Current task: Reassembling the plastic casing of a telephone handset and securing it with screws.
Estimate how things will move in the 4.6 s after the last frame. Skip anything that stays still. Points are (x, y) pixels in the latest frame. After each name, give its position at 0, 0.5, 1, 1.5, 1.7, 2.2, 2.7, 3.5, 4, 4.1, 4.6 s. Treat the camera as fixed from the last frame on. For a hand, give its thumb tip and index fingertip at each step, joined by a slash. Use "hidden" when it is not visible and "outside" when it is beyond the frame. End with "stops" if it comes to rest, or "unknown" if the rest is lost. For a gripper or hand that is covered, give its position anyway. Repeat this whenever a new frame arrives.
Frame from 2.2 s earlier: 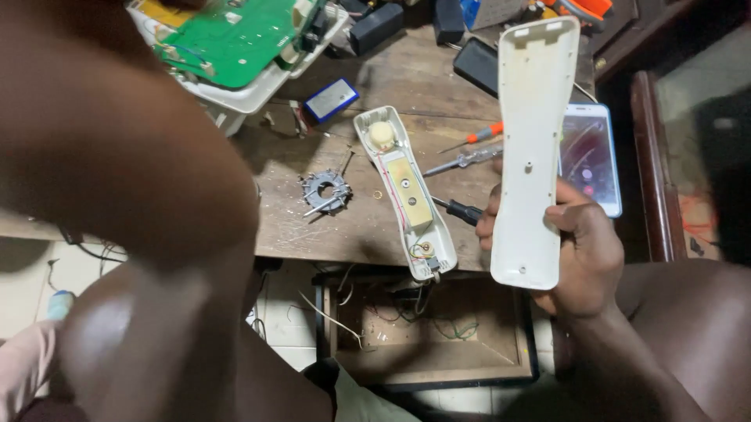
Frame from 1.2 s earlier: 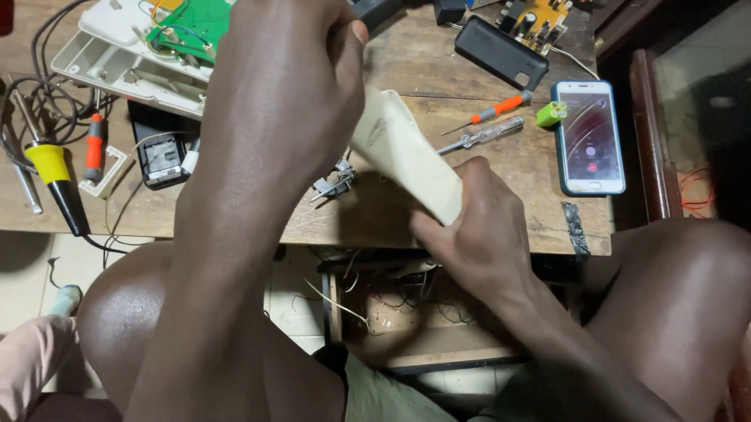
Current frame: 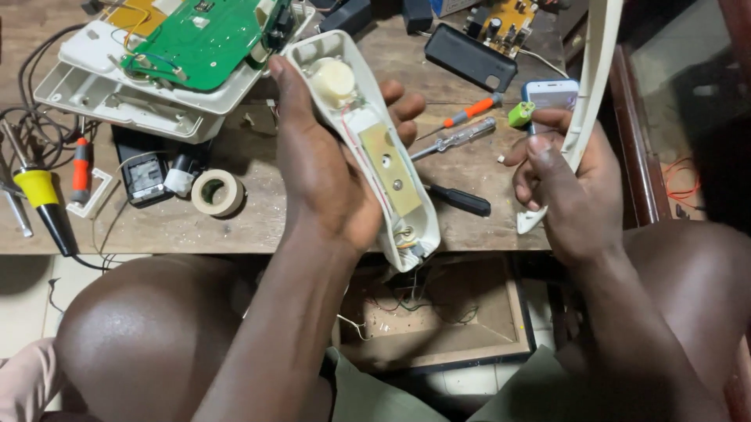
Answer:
white handset back cover: (586, 111) (444, 144) (531, 116) (493, 131) (510, 124) (457, 159) (463, 160) (515, 136) (442, 164) (429, 169) (423, 172)
white handset body with speaker and wiring: (375, 158) (394, 188) (386, 190) (392, 191) (401, 191) (423, 198) (429, 205) (424, 201) (412, 196) stops
tiny white plastic spacer: (501, 158) (501, 158) (501, 158) (471, 161) (440, 176) (421, 187) (401, 198) (382, 196) (384, 192) hidden hidden
left hand: (269, 70)/(376, 65) (307, 109)/(379, 102) (291, 118)/(370, 111) (302, 117)/(384, 110) (317, 122)/(394, 118) (343, 125)/(428, 145) (340, 138)/(431, 136) (323, 138)/(432, 138) (314, 143)/(393, 117) (312, 145)/(390, 114) (305, 146)/(382, 116)
right hand: (532, 141)/(527, 126) (456, 194)/(471, 148) (525, 152)/(552, 121) (489, 178)/(502, 136) (462, 198)/(482, 151) (445, 218)/(449, 174) (452, 221)/(457, 174) (477, 190)/(475, 152) (459, 205)/(470, 142) (444, 214)/(459, 152) (444, 205)/(440, 165)

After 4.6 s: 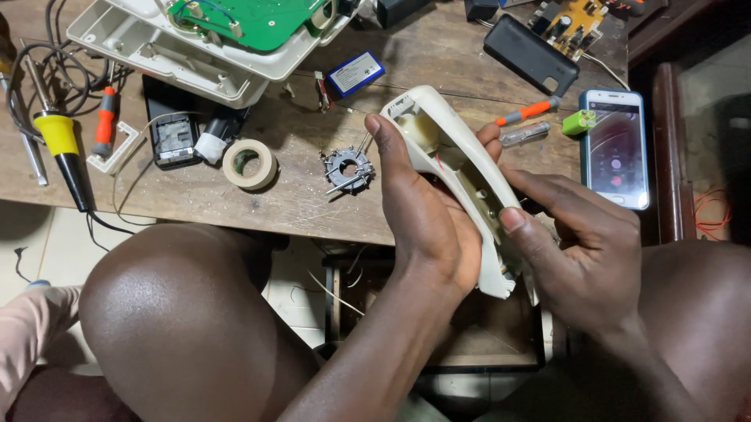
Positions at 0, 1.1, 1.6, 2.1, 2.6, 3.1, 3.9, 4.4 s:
white handset back cover: (487, 173) (478, 171) (474, 168) (478, 165) (476, 167) (477, 167) (544, 158) (527, 150)
white handset body with speaker and wiring: (460, 193) (461, 186) (457, 186) (462, 180) (458, 182) (462, 182) (471, 191) (476, 194)
left hand: (368, 129)/(441, 107) (370, 121)/(447, 104) (368, 118)/(457, 114) (380, 111)/(465, 108) (383, 109)/(459, 100) (405, 103)/(434, 102) (401, 110)/(439, 101) (420, 107)/(462, 101)
right hand: (508, 212)/(506, 168) (499, 210)/(499, 166) (493, 214)/(496, 169) (493, 215)/(503, 169) (485, 220)/(502, 169) (488, 224)/(496, 169) (555, 200)/(517, 178) (501, 214)/(504, 193)

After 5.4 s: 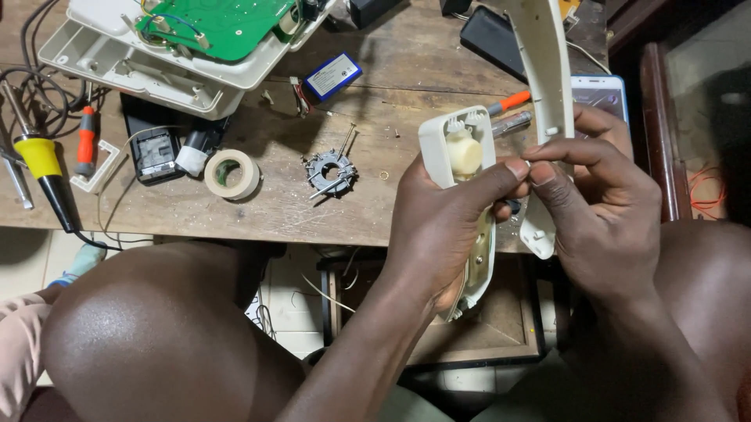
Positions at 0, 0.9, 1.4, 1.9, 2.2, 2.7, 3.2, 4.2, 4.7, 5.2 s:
white handset back cover: (549, 123) (524, 140) (514, 139) (500, 142) (501, 143) (524, 146) (515, 144) (513, 147) (519, 146) (465, 155)
white handset body with speaker and wiring: (467, 211) (460, 193) (453, 188) (447, 186) (446, 185) (456, 188) (455, 190) (456, 191) (446, 196) (431, 181)
tiny white plastic spacer: (528, 164) (519, 154) hidden hidden hidden (519, 154) (517, 154) (513, 155) (515, 151) (507, 155)
left hand: (525, 161)/(504, 145) (515, 158)/(494, 138) (508, 158)/(477, 120) (496, 157)/(475, 127) (499, 158)/(472, 132) (513, 154)/(493, 142) (504, 155)/(485, 139) (504, 155)/(491, 148) (437, 103)/(456, 114) (340, 86)/(409, 91)
right hand: (536, 169)/(538, 152) (556, 170)/(547, 130) (536, 176)/(534, 138) (515, 180)/(517, 145) (516, 179)/(519, 151) (548, 164)/(537, 141) (535, 168)/(532, 139) (537, 162)/(529, 142) (542, 165)/(532, 135) (483, 204)/(501, 160)

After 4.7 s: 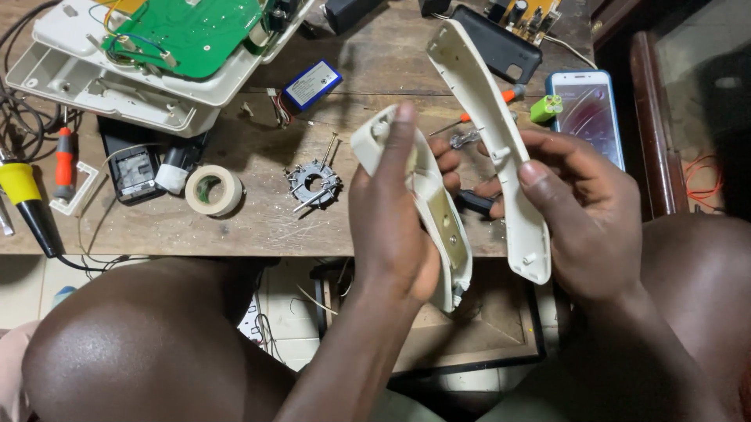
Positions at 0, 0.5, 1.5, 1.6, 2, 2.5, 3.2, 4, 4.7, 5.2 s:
white handset back cover: (502, 150) (446, 163) (480, 160) (489, 156) (490, 147) (484, 140) (491, 147) (440, 165) (430, 171) (417, 173)
white handset body with speaker and wiring: (428, 205) (410, 193) (422, 202) (422, 207) (438, 217) (446, 216) (412, 183) (422, 187) (415, 186) (408, 185)
tiny white plastic spacer: (498, 156) (490, 160) (473, 170) (484, 161) hidden hidden (488, 156) hidden hidden hidden
left hand: (413, 112)/(435, 120) (309, 100)/(383, 100) (319, 122)/(416, 134) (329, 116)/(430, 138) (481, 155)/(469, 145) (471, 149)/(467, 152) (375, 91)/(392, 106) (322, 101)/(430, 96) (313, 106)/(421, 102) (298, 110)/(403, 99)
right hand: (525, 170)/(515, 138) (467, 213)/(483, 167) (493, 188)/(491, 146) (507, 177)/(499, 141) (511, 174)/(509, 137) (502, 177)/(509, 134) (502, 179)/(503, 142) (467, 217)/(481, 178) (454, 225)/(468, 187) (443, 240)/(453, 190)

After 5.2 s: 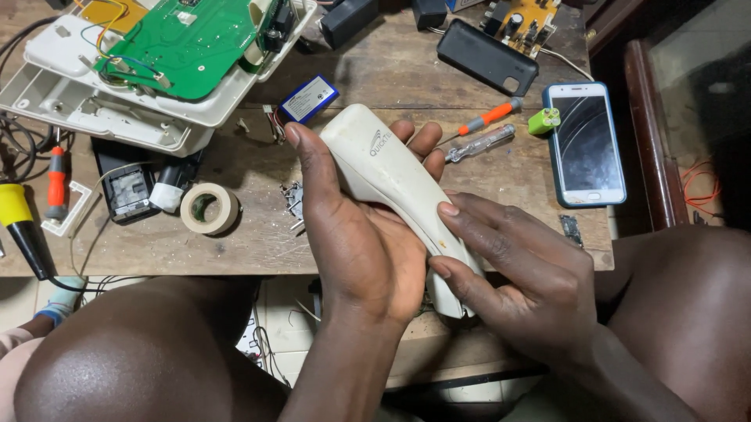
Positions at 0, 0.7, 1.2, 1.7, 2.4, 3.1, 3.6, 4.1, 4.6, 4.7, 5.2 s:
white handset back cover: (411, 197) (404, 197) (398, 187) (413, 171) (426, 182) (439, 180) (493, 115) (499, 102) (506, 118) (509, 120) (508, 129)
white handset body with speaker and wiring: (401, 209) (394, 207) (389, 200) (403, 187) (420, 194) (432, 191) (480, 131) (489, 122) (491, 134) (494, 135) (491, 141)
left hand: (287, 138)/(395, 122) (278, 140)/(382, 125) (363, 129)/(361, 128) (372, 118)/(406, 115) (424, 154)/(434, 143) (444, 144)/(448, 150) (500, 143)/(541, 144) (546, 170)/(486, 103) (542, 180)/(519, 108) (545, 182)/(528, 113) (544, 187)/(544, 135)
right hand: (439, 263)/(448, 213) (434, 267)/(441, 212) (458, 265)/(446, 194) (500, 237)/(452, 199) (502, 228)/(492, 181) (482, 274)/(481, 211) (539, 217)/(551, 125) (550, 199)/(580, 128) (545, 224)/(562, 127) (536, 228)/(557, 129) (544, 222)/(558, 144)

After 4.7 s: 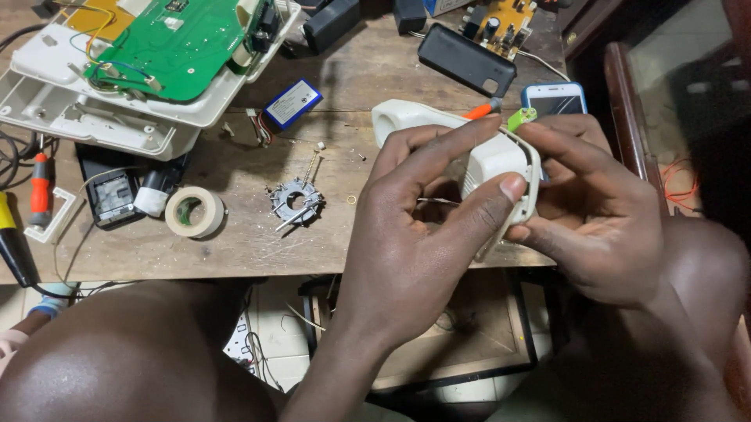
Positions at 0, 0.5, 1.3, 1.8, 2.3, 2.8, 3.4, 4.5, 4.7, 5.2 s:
white handset back cover: (481, 123) (479, 132) (469, 133) (470, 135) (470, 137) (453, 125) (463, 121) (461, 114) (455, 123) (416, 173)
white handset body with speaker and wiring: (467, 138) (464, 143) (452, 142) (454, 144) (454, 146) (437, 140) (452, 136) (453, 141) (447, 150) (413, 181)
left hand: (511, 182)/(497, 116) (512, 188)/(513, 137) (497, 189)/(497, 136) (491, 192)/(491, 134) (493, 190)/(488, 131) (483, 193)/(461, 141) (498, 192)/(464, 142) (461, 147)/(448, 96) (456, 144)/(443, 105) (412, 159)/(404, 151)
right hand: (512, 228)/(529, 131) (518, 221)/(529, 146) (504, 222)/(519, 146) (501, 216)/(513, 147) (503, 216)/(507, 142) (479, 218)/(485, 138) (490, 190)/(496, 125) (479, 163)/(467, 95) (474, 171)/(466, 102) (470, 273)/(441, 259)

